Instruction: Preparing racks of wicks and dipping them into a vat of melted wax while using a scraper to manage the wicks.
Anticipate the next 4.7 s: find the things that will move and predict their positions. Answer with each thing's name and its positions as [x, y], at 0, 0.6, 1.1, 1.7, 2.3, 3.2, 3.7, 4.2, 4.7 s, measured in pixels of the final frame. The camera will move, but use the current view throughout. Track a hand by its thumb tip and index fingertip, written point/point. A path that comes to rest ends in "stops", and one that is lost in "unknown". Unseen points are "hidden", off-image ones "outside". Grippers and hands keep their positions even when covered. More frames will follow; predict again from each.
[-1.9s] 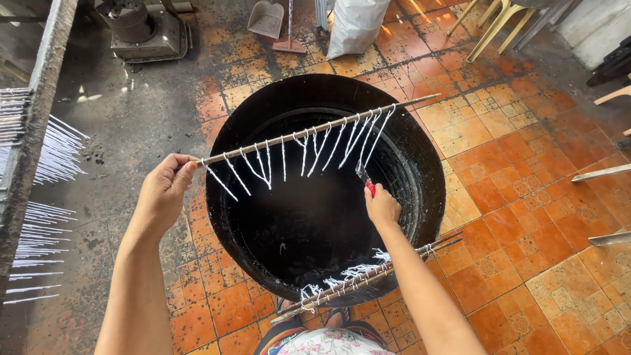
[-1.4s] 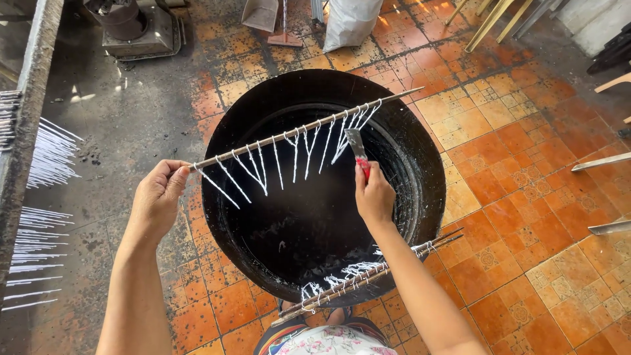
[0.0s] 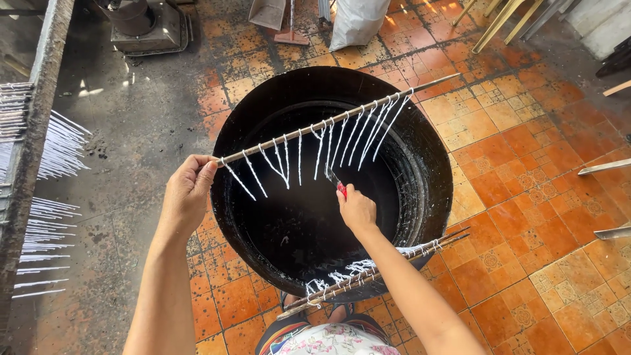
wooden rod with hanging white wicks: [331, 120] [335, 121] [338, 126] [340, 121] [356, 117] [355, 121] [356, 120] [359, 118] [361, 118]
red-handled metal scraper: [339, 185] [341, 167] [328, 185] [319, 194] [311, 198] [328, 189] [316, 192] [333, 205] [333, 193]
left hand: [210, 163]/[219, 166] [220, 165]/[228, 170] [224, 166]/[232, 171] [230, 165]/[238, 169] [240, 160]/[248, 165] [242, 162]/[250, 167] [241, 164]/[249, 169] stops
right hand: [338, 192]/[348, 196] [338, 176]/[345, 172] [326, 193]/[338, 195] [319, 204]/[328, 206] [309, 206]/[320, 207] [327, 198]/[335, 199] [315, 201]/[325, 204] [331, 213]/[344, 219] [330, 201]/[342, 204]

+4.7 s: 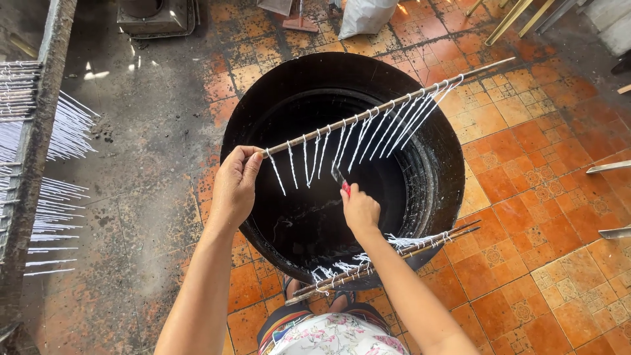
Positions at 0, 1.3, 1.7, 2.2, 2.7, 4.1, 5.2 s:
wooden rod with hanging white wicks: [384, 106] [374, 112] [371, 119] [367, 126] [366, 126] [347, 93] [31, 279]
red-handled metal scraper: [344, 184] [356, 190] [407, 145] [407, 123] [467, 123] [375, 175] [304, 98]
left hand: [256, 154]/[263, 159] [252, 160]/[259, 164] [253, 161]/[258, 166] [251, 165]/[258, 169] [245, 166]/[252, 172] [204, 162]/[213, 162] outside
right hand: [341, 192]/[353, 195] [353, 199]/[365, 199] [388, 163]/[388, 162] [384, 144]/[389, 139] [437, 135]/[445, 132] [372, 184]/[381, 184] [256, 106]/[273, 84]

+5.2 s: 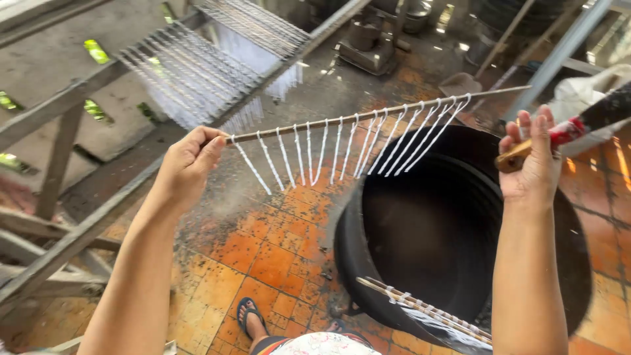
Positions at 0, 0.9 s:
wooden rod with hanging white wicks: [373, 114] [39, 37]
red-handled metal scraper: [570, 130] [155, 3]
left hand: [221, 139]/[226, 149] outside
right hand: [538, 116]/[546, 114] [116, 15]/outside

